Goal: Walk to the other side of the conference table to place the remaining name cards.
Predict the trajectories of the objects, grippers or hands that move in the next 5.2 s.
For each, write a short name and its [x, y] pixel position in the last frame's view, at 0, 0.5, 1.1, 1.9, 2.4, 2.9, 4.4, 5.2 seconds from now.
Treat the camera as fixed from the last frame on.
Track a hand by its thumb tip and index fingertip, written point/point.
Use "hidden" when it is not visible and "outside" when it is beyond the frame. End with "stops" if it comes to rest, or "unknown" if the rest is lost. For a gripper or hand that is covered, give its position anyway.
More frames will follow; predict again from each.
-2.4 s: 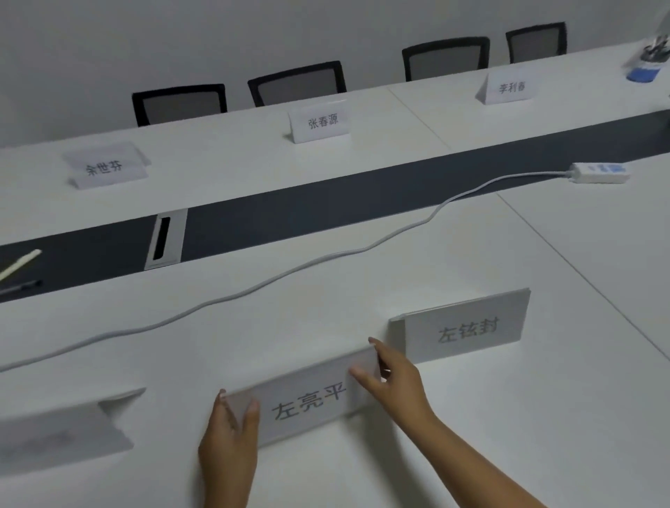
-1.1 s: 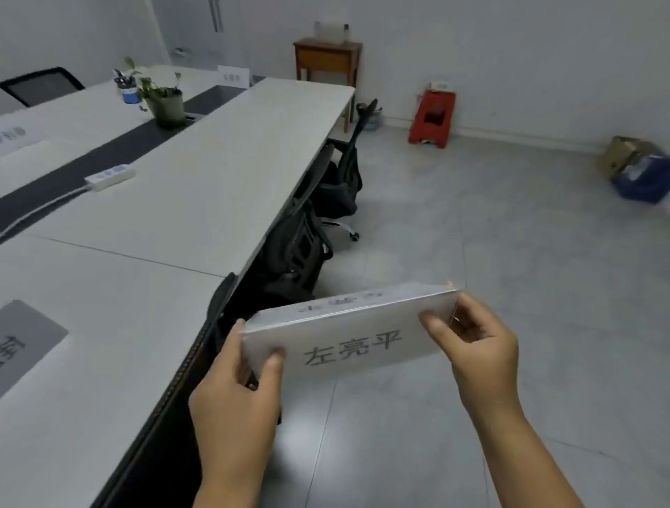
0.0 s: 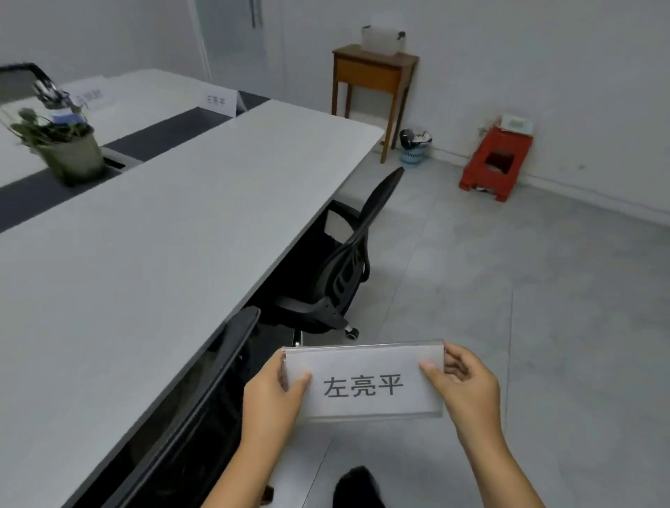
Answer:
name card reading 左亮平: [363, 382] [250, 246] [189, 273] [6, 353] [13, 378] outside outside outside
left hand: [306, 368]/[301, 344] [194, 237]/[188, 227] [128, 275]/[105, 275] outside outside outside [101, 298]/[67, 293] [146, 288]/[126, 291]
right hand: [421, 362]/[431, 341] [280, 201]/[284, 184] [196, 231]/[196, 216] [36, 282]/[32, 257] [40, 323]/[44, 304] outside/[6, 290] [150, 222]/[151, 209] [200, 227]/[200, 218]

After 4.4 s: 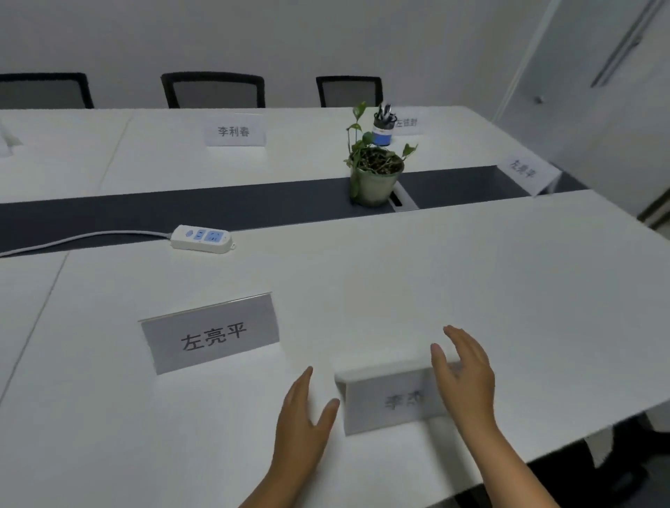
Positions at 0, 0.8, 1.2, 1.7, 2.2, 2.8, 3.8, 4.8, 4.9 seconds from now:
name card reading 李杰: [402, 398] [412, 397] [417, 390] [409, 387] [392, 382] [414, 366] [502, 285] [524, 274] [524, 272]
left hand: [330, 398]/[307, 361] [369, 404]/[348, 387] [368, 394]/[354, 380] [359, 392]/[343, 376] [339, 388]/[327, 374] [362, 369]/[351, 355] [467, 281]/[455, 269] [489, 274]/[477, 259] [489, 271]/[478, 257]
right hand: [425, 346]/[432, 323] [461, 364]/[461, 343] [463, 359]/[463, 337] [451, 356]/[453, 334] [437, 351]/[440, 330] [460, 341]/[462, 321] [530, 268]/[533, 255] [551, 259]/[552, 248] [551, 257]/[552, 246]

